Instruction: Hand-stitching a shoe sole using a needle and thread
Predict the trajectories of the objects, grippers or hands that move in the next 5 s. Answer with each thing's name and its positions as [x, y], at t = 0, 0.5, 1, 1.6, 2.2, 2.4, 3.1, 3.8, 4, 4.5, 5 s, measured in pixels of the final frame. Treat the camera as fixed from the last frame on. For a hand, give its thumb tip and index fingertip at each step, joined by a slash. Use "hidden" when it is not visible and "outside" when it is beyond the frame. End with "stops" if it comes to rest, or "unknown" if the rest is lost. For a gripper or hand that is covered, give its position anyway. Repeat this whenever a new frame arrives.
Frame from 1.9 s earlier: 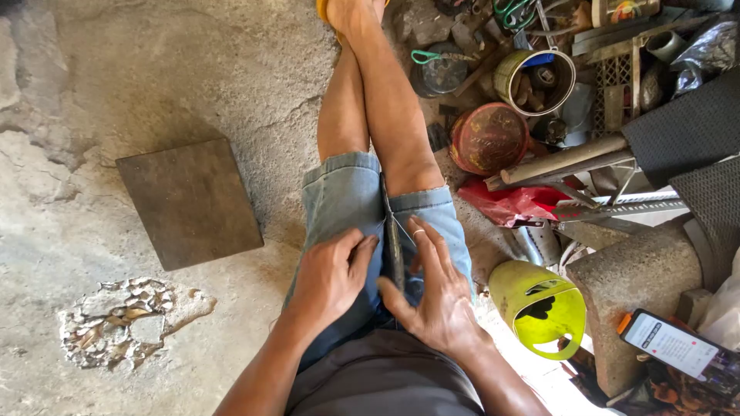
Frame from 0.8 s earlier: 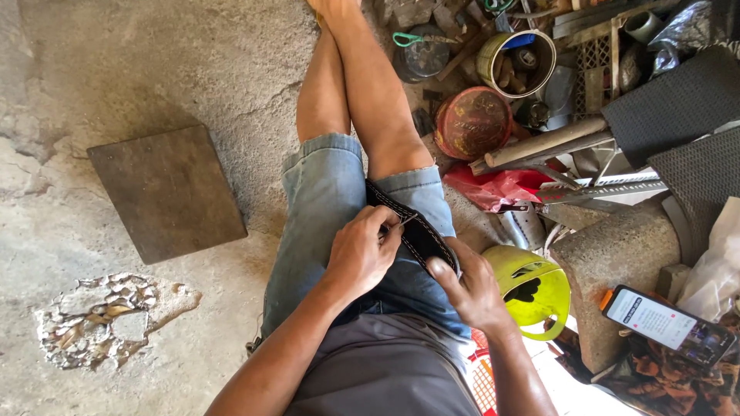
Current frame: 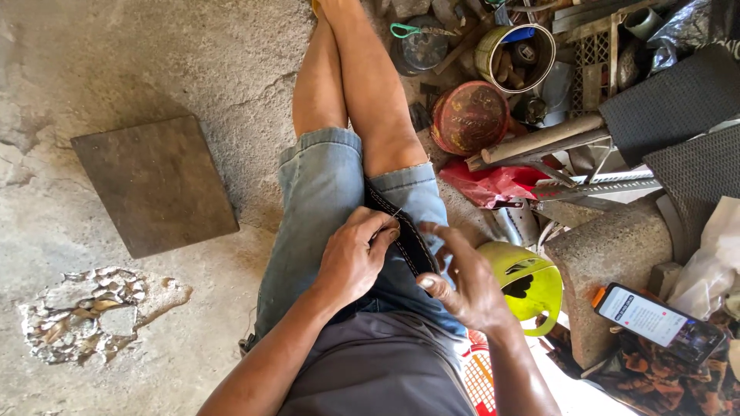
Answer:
black shoe sole with white stitching: [407, 235] [411, 236] [411, 224] [410, 224] [410, 224] [409, 223] [410, 224] [393, 223] [393, 233] [380, 243] [375, 241]
stitching awl needle: [397, 218] [397, 219] [396, 220] [405, 218] [405, 218] [405, 218] [403, 219] [387, 222] [383, 222] [372, 224] [369, 220]
white thread: [452, 221] [428, 218] [402, 215] hidden hidden hidden hidden hidden hidden [383, 221] [379, 221]
left hand: [395, 231]/[398, 229] [396, 229]/[400, 228] [379, 256]/[390, 226] [387, 244]/[402, 225] [385, 243]/[402, 225] [384, 244]/[403, 226] [378, 243]/[403, 224] [380, 238]/[406, 223] [367, 237]/[392, 226] [363, 231]/[366, 230] [365, 224]/[351, 237]
right hand: [418, 285]/[426, 225] [418, 267]/[430, 257] [452, 234]/[441, 245] [451, 236]/[440, 246] [451, 237]/[440, 254] [451, 237]/[440, 255] [420, 251]/[428, 241] [405, 260]/[411, 232] [415, 275]/[419, 236] [397, 229]/[393, 216] [421, 241]/[413, 246]

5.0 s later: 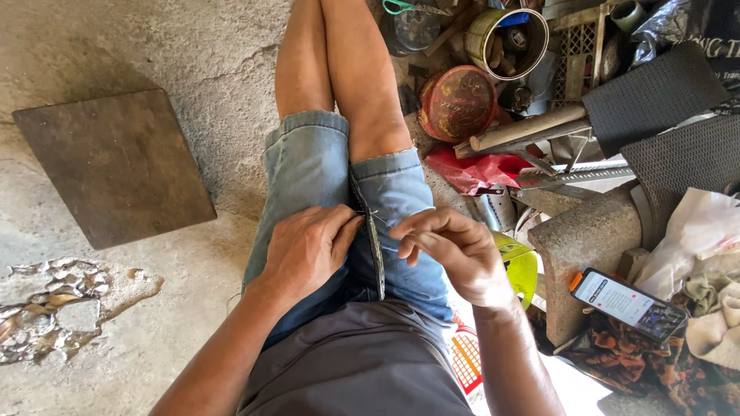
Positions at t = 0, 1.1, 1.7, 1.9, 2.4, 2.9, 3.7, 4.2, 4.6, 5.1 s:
black shoe sole with white stitching: [372, 237] [373, 238] [373, 238] [376, 227] [371, 231] [383, 230] [387, 244] [392, 234] [397, 221] [404, 212]
stitching awl needle: [363, 214] [293, 244] [340, 230] [364, 228] [368, 229] [373, 231] [384, 221] [387, 219] [394, 214] [397, 217]
white thread: [377, 216] [336, 229] [355, 219] [367, 216] [362, 230] [370, 218] [449, 226] hidden hidden hidden
left hand: [360, 217]/[344, 231] [331, 247]/[291, 260] [344, 230]/[345, 217] [355, 227]/[358, 222] [379, 260]/[366, 278] [361, 227]/[352, 227] [378, 229]/[377, 228] [384, 225]/[379, 229] [388, 222]/[389, 223] [377, 247]/[391, 221]
right hand: [423, 238]/[414, 243] [395, 252]/[394, 258] [368, 270]/[387, 215] [393, 258]/[393, 215] [391, 255]/[379, 223] [407, 252]/[404, 237] [536, 226]/[504, 223] [393, 267]/[405, 230] [413, 246]/[416, 253] [439, 224]/[434, 241]

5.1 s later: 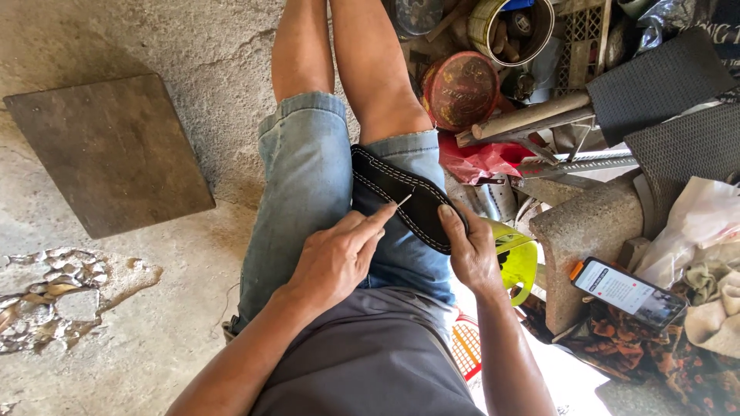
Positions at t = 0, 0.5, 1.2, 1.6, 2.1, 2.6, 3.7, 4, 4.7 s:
black shoe sole with white stitching: [407, 199] [408, 199] [400, 212] [396, 209] [390, 224] [386, 231] stops
stitching awl needle: [401, 202] [412, 195] [395, 208] [390, 209] [384, 210] [378, 211] [379, 213] [374, 215] [321, 235]
white thread: hidden hidden hidden hidden hidden [407, 207] [392, 215] [386, 215] [364, 226]
left hand: [381, 233]/[395, 206] [387, 225]/[406, 202] [365, 236]/[395, 211] [370, 233]/[400, 212] [363, 228]/[391, 209] [366, 222]/[372, 216] [371, 217]/[367, 223] [372, 220]/[359, 228] [352, 240]/[312, 248]
right hand: [442, 210]/[437, 228] [441, 210]/[437, 228] [410, 240]/[413, 216] [411, 240]/[412, 216] [410, 253]/[413, 218] [417, 213]/[431, 207] [407, 223]/[402, 212] [396, 228]/[389, 211] [407, 251]/[401, 250]

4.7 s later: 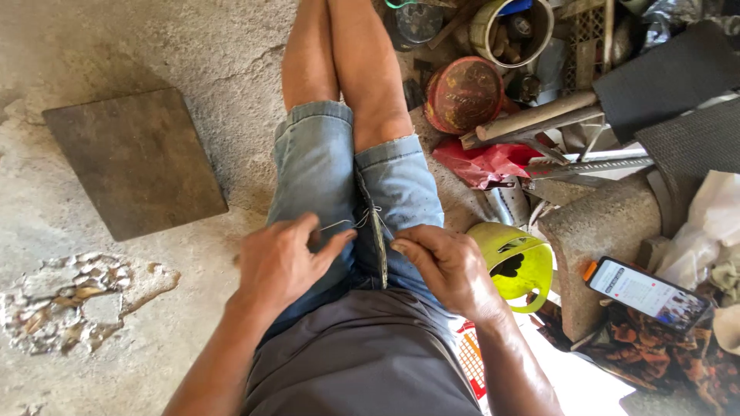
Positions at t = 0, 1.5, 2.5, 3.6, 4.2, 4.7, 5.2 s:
stitching awl needle: [318, 231] hidden [387, 215] [379, 212] [377, 204] [372, 197] [384, 193]
white thread: [358, 221] [374, 230] [373, 201] [421, 227] [424, 228] [428, 214] [431, 205]
left hand: [348, 236]/[310, 244] [383, 260]/[362, 279] [375, 219]/[380, 218] [378, 216]/[376, 207] [367, 214]/[373, 207] [369, 209]/[371, 205] [376, 202]/[374, 200]
right hand: [399, 243]/[394, 243] [402, 237]/[397, 230] [435, 241]/[432, 242] [461, 246]/[467, 261] [471, 248]/[474, 264] [472, 250]/[474, 262] outside

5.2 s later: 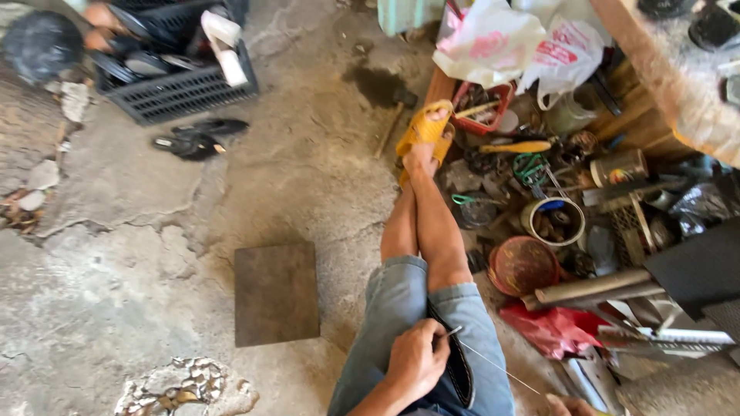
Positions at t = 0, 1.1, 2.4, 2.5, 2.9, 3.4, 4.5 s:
black shoe sole with white stitching: [453, 356] [450, 337] [469, 336] [469, 342] [469, 342] [449, 354] [411, 335]
stitching awl needle: [452, 332] [444, 320] hidden hidden [393, 311] [371, 316] [327, 320]
left hand: [446, 338]/[444, 337] [439, 328]/[440, 327] [447, 329]/[446, 332] [436, 325]/[434, 329] [411, 330]/[406, 318] [394, 332]/[401, 334] [346, 332]/[348, 319]
right hand: [440, 166]/[438, 165] [408, 144]/[422, 135] [414, 150]/[421, 144] [425, 202]/[427, 202] [521, 353]/[526, 353] [509, 388]/[516, 374] [463, 339]/[455, 347]

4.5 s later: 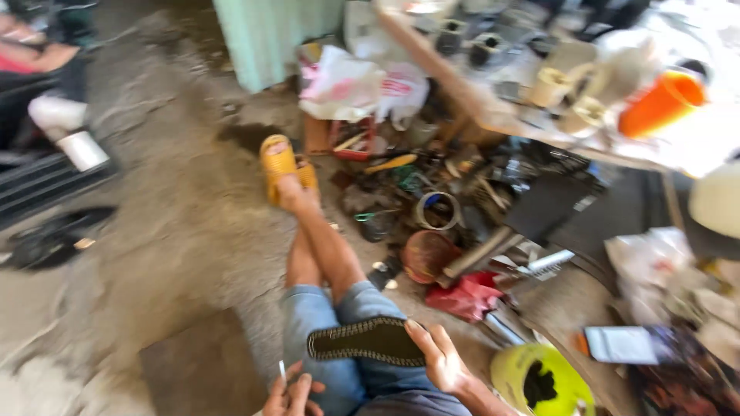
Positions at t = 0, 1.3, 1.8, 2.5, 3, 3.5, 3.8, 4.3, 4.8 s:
black shoe sole with white stitching: [368, 341] [333, 333] [362, 325] stops
stitching awl needle: [282, 373] hidden hidden [331, 351] [329, 347] [328, 343] [327, 340] [321, 338] [315, 337]
small lighter with orange tip: hidden hidden hidden hidden [364, 302] [359, 337] [348, 356] [344, 357] [340, 357]
small grey square pad: hidden hidden hidden hidden hidden hidden hidden [400, 301] [498, 142]
left hand: [305, 376]/[302, 363] [335, 367]/[318, 345] unknown
right hand: [410, 326]/[406, 337] [391, 298]/[402, 298] [417, 60]/[385, 8] [299, 191]/[301, 195] [365, 302]/[368, 296] [384, 343]/[386, 323] [391, 360]/[388, 358] [420, 293]/[410, 292] [520, 148]/[517, 150]

